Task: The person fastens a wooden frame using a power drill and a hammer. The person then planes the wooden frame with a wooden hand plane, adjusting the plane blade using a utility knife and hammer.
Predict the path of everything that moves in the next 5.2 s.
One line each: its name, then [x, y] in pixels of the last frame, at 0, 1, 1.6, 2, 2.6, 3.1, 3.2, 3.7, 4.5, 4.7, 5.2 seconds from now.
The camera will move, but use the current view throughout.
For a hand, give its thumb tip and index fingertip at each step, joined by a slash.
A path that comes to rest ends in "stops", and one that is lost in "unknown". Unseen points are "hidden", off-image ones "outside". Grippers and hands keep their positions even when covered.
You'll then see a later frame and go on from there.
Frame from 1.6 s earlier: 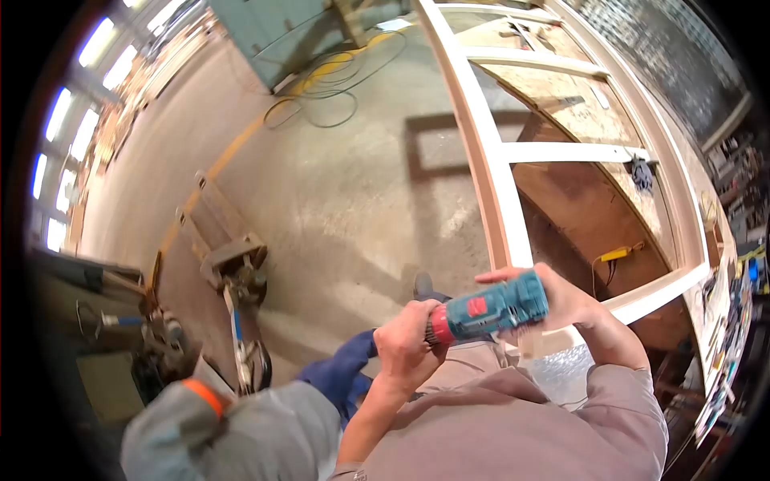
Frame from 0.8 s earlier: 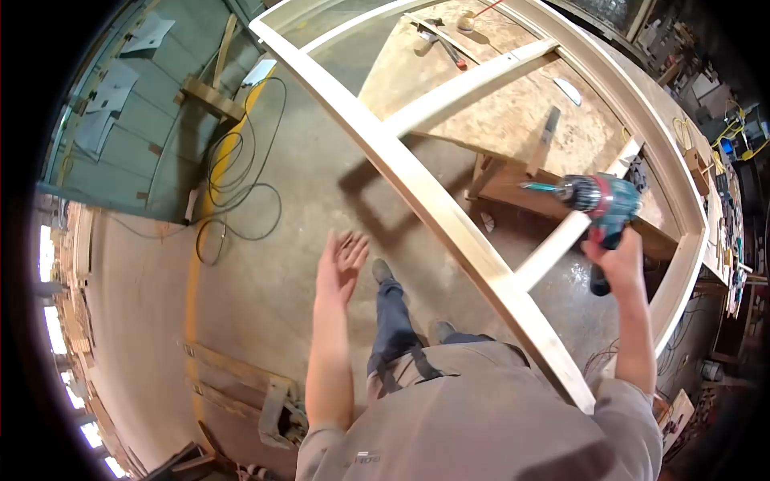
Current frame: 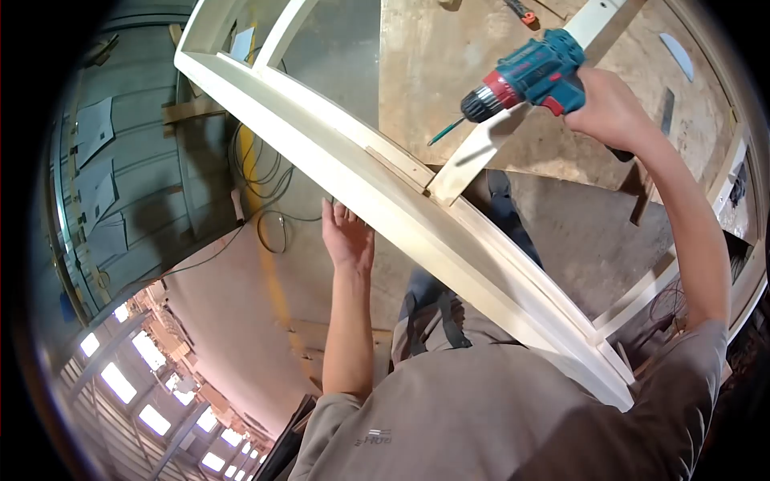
teal and red cordless drill: [538, 75] [488, 96] [487, 99] [490, 99] [498, 91] [487, 36] [460, 25] [466, 30] stops
left hand: [326, 200]/[351, 184] [357, 182]/[383, 180] [364, 185]/[390, 184] [365, 184]/[391, 184] [337, 193]/[366, 182] [344, 195]/[371, 187] [352, 195]/[380, 191] [360, 190]/[389, 188] [374, 170]/[382, 145] [390, 181]/[388, 162] [400, 192]/[397, 168]
right hand: [574, 116]/[584, 98] [520, 125]/[539, 106] [515, 121]/[538, 106] [517, 117]/[539, 102] [528, 113]/[550, 98] [513, 60]/[522, 42] [489, 40]/[498, 18] [431, 206]/[427, 183] [426, 197]/[441, 195] [442, 213]/[455, 196] [436, 217]/[452, 207]

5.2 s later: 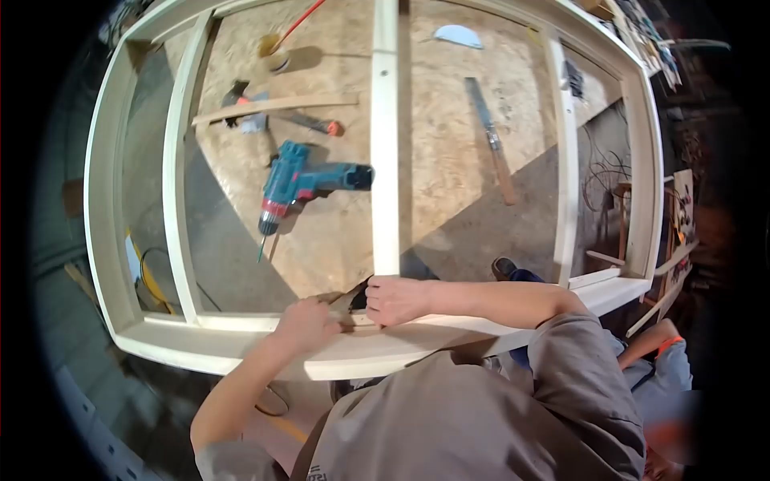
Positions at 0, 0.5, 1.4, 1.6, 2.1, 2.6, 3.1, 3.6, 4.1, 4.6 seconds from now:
claw hammer with orange and black handle: [286, 113] [286, 113] [264, 106] [241, 103] [403, 232] [419, 328] [452, 313] [426, 356] [397, 356] [397, 344]
left hand: [347, 330]/[331, 313] [343, 329]/[322, 316] [333, 328]/[325, 313] [334, 330]/[325, 312] [332, 330]/[320, 319] [331, 332]/[317, 318] [311, 317]/[314, 312] [340, 330]/[322, 319] stops
right hand: [380, 325]/[384, 311] [501, 143]/[514, 136] [307, 119]/[312, 107] [269, 96]/[279, 117] [434, 267]/[431, 251] [455, 330]/[459, 317] [489, 335]/[474, 320] [440, 375]/[442, 352] [409, 373]/[415, 352] [413, 369]/[414, 342]

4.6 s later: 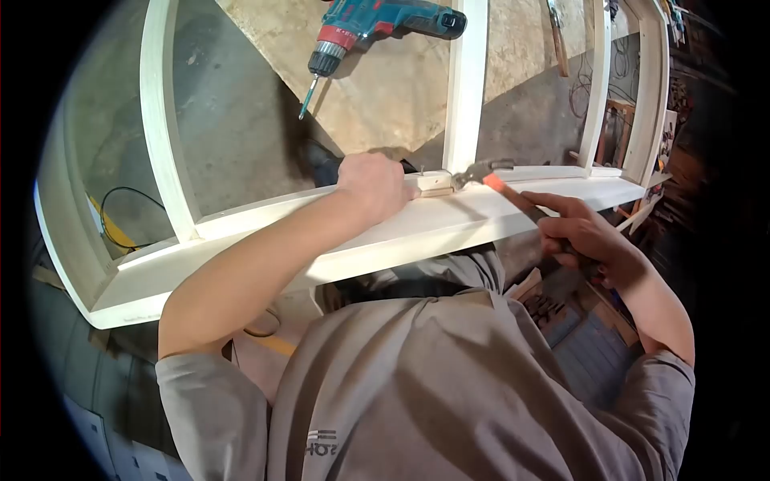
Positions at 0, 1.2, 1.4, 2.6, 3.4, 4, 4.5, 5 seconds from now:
teal and red cordless drill: [367, 17] [367, 17] [367, 17] [367, 17] [359, 16] [443, 56] stops
claw hammer with orange and black handle: [520, 202] [493, 184] [492, 183] [548, 44] [548, 20] stops
left hand: [414, 197]/[380, 191] [385, 198]/[367, 184] [382, 200]/[367, 186] [345, 190]/[329, 172] [317, 63]/[279, 57] [455, 70]/[439, 58] stops
right hand: [545, 228]/[523, 203] [524, 181]/[527, 166] [521, 182]/[527, 166] [562, 81]/[565, 64] [417, 27]/[409, 2] [462, 61]/[482, 45] stops

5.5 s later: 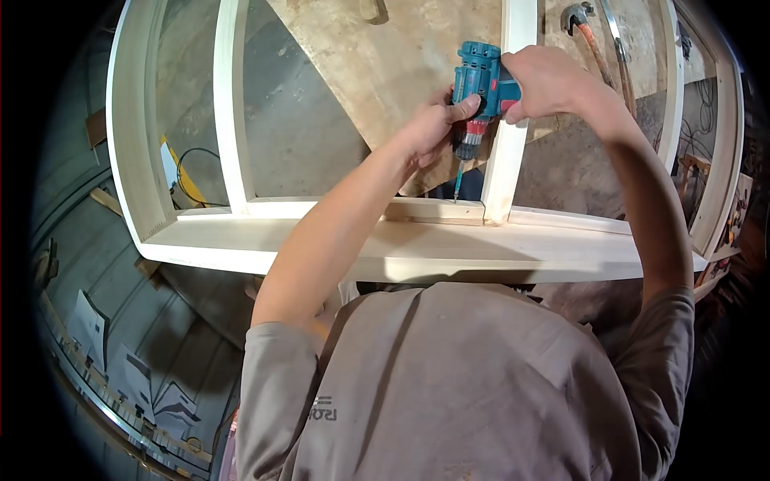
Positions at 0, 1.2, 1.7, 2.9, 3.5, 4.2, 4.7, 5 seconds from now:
left hand: [477, 94]/[483, 89] [445, 85]/[468, 88] [442, 86]/[466, 87] [491, 100]/[490, 82] [476, 82]/[464, 41] [474, 95]/[461, 52] [473, 99]/[460, 55] [428, 137]/[417, 111]
right hand: [515, 115]/[521, 78] [512, 104]/[517, 75] [513, 105]/[521, 75] [525, 105]/[527, 84] [503, 98]/[515, 79] [503, 112]/[512, 92] [503, 116]/[511, 95] [516, 87]/[525, 59]

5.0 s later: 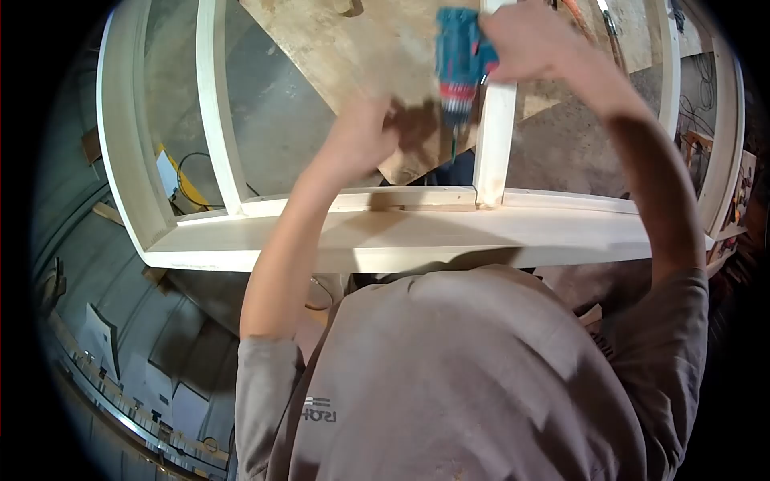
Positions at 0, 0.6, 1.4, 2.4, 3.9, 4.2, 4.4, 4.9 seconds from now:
teal and red cordless drill: [461, 54] [360, 8] outside stops
left hand: [409, 124]/[398, 99] [383, 201]/[363, 200] [284, 185]/[284, 170] [271, 305]/[275, 306] [98, 85]/[97, 90] [106, 79]/[104, 84] [108, 61]/[107, 66] unknown
right hand: [496, 65]/[504, 36] outside [511, 209]/[525, 193] [225, 284]/[223, 260] [66, 140]/[67, 145] unknown

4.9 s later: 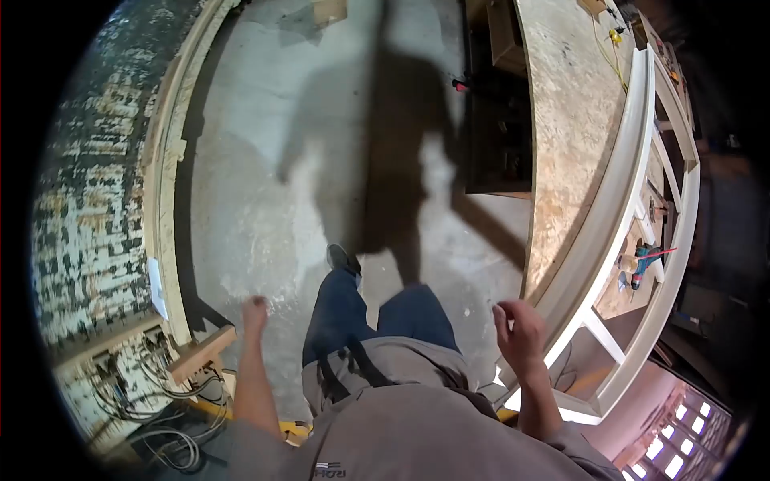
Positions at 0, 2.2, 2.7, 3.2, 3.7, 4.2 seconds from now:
wooden hand plane: hidden hidden hidden hidden [431, 48] [472, 55]

